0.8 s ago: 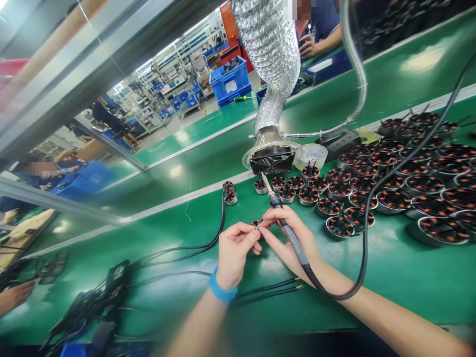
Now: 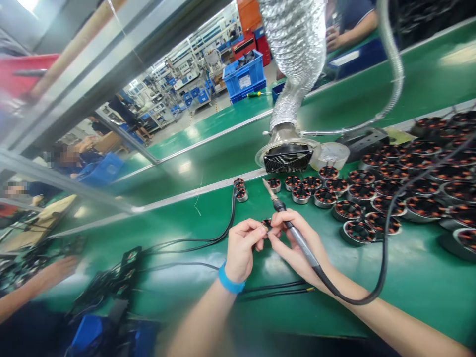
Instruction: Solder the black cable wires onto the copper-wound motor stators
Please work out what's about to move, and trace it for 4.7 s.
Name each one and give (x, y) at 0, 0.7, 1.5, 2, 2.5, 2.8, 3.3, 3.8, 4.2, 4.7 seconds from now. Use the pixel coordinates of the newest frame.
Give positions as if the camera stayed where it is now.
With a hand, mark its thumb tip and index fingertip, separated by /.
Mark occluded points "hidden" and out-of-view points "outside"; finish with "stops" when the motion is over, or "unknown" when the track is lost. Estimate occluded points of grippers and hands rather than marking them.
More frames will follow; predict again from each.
grey soldering iron: (297, 236) (299, 235) (303, 237) (295, 238) (313, 229) (343, 229) (319, 234) (320, 239) (327, 239) (292, 230)
thin solder wire: (199, 193) (210, 185) (230, 170) (221, 182) (225, 182) (227, 192) (219, 182) stops
left hand: (269, 228)/(268, 234) (202, 212)/(204, 216) (274, 234)/(273, 239) (270, 235)/(270, 244) (263, 218)/(263, 226) (257, 225)/(257, 229) (255, 227)/(257, 232) (255, 227)/(256, 232) (254, 227)/(257, 232) (252, 225)/(253, 230)
right hand: (271, 232)/(275, 226) (268, 229)/(274, 221) (273, 230)/(276, 222) (273, 231)/(268, 227) (289, 213)/(283, 197) (301, 210)/(289, 210) (287, 221)/(277, 225) (288, 224)/(277, 229) (291, 222)/(279, 222) (268, 233)/(268, 204)

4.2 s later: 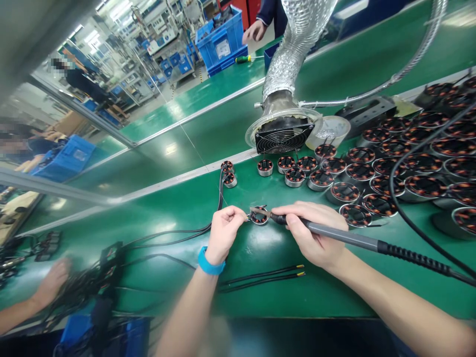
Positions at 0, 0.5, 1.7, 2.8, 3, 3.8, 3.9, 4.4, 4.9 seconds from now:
grey soldering iron: (331, 233) (286, 219) (275, 230) (329, 232) (342, 230) (279, 224) (275, 224) (269, 227) (276, 224)
copper-wound motor stator: (259, 215) (258, 214) (251, 221) (252, 218) (252, 218) (252, 218) (251, 219) (247, 218) (251, 212)
thin solder wire: (204, 165) (202, 163) (210, 163) (212, 160) (212, 160) (213, 160) (213, 158) (219, 146) (217, 149)
right hand: (288, 212)/(274, 213) (260, 221)/(260, 190) (260, 218)/(245, 207) (289, 214)/(277, 221) (295, 210)/(281, 216) (261, 212)/(251, 198) (258, 213)/(247, 198) (257, 217)/(243, 202) (261, 214)/(249, 198)

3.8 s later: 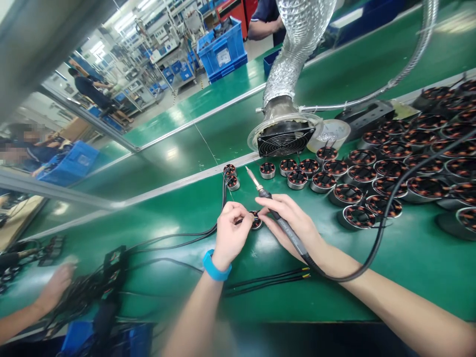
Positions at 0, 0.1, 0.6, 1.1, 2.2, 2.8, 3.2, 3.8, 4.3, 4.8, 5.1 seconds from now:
grey soldering iron: (284, 226) (280, 226) (274, 229) (280, 226) (327, 225) (329, 234) (333, 231) (271, 222) (275, 221) (275, 221) (272, 226)
copper-wound motor stator: (256, 220) (255, 221) (251, 220) (255, 215) (256, 220) (256, 220) (256, 220) (256, 219) (264, 212) (263, 214) (261, 217)
thin solder wire: (217, 164) (217, 162) (222, 150) (221, 152) (218, 162) (217, 163) (218, 163) (214, 161) (219, 160) stops
left hand: (252, 215)/(253, 225) (251, 215)/(253, 225) (251, 221)/(253, 221) (251, 219)/(255, 218) (251, 210)/(254, 217) (252, 208)/(255, 217) (252, 208)/(254, 216) (251, 209)/(254, 215) (248, 215)/(247, 215) (252, 214)/(252, 221) (248, 218)/(250, 221)
right hand: (266, 215)/(255, 200) (262, 216)/(251, 200) (262, 219)/(248, 205) (265, 216)/(253, 200) (286, 207)/(278, 204) (288, 217)/(278, 222) (294, 213)/(283, 214) (254, 229)/(251, 199) (271, 217)/(256, 202) (274, 218)/(255, 204) (275, 219)/(252, 208)

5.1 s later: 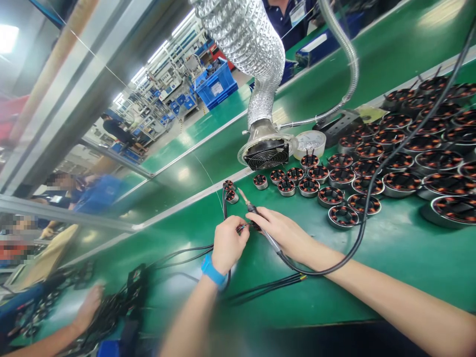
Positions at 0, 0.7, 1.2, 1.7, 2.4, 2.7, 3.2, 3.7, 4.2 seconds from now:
left hand: (245, 227)/(247, 230) (244, 228)/(246, 230) (247, 227)/(249, 228) (245, 226)/(249, 228) (248, 225)/(249, 219) (251, 227)/(250, 222) (254, 218)/(253, 220) (254, 222)/(250, 227) (261, 225)/(255, 226)

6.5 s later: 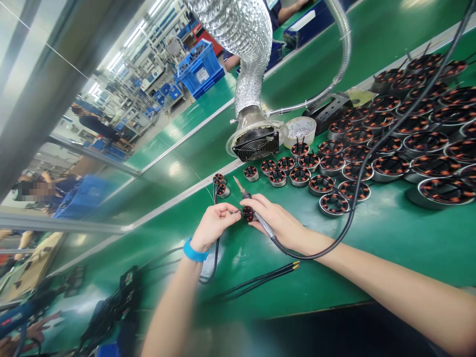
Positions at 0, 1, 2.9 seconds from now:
black cable harness: (167, 275) (166, 274) (146, 285)
thin solder wire: (201, 178) (201, 178) (192, 203)
left hand: (244, 215)/(239, 214) (243, 214)/(235, 219) (235, 353)/(238, 316)
right hand: (254, 219)/(241, 206) (253, 221)/(240, 207) (244, 221)/(235, 207)

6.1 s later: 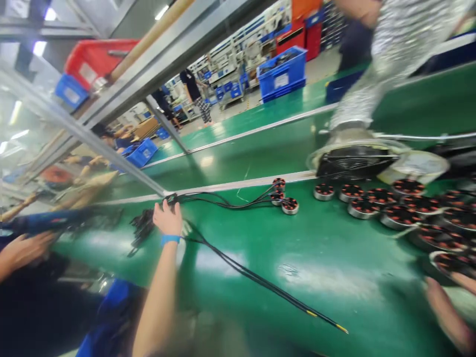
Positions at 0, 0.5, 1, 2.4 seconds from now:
grey soldering iron: hidden outside outside (363, 249)
copper-wound motor stator: (290, 205) (288, 202) (281, 194) (298, 195)
copper-wound motor stator: (448, 266) outside (461, 271) (336, 238)
black cable harness: (190, 223) (205, 229) stops
left hand: (181, 203)/(172, 202) (308, 213)/(293, 183) (282, 183)/(277, 170) (295, 217)/(293, 216)

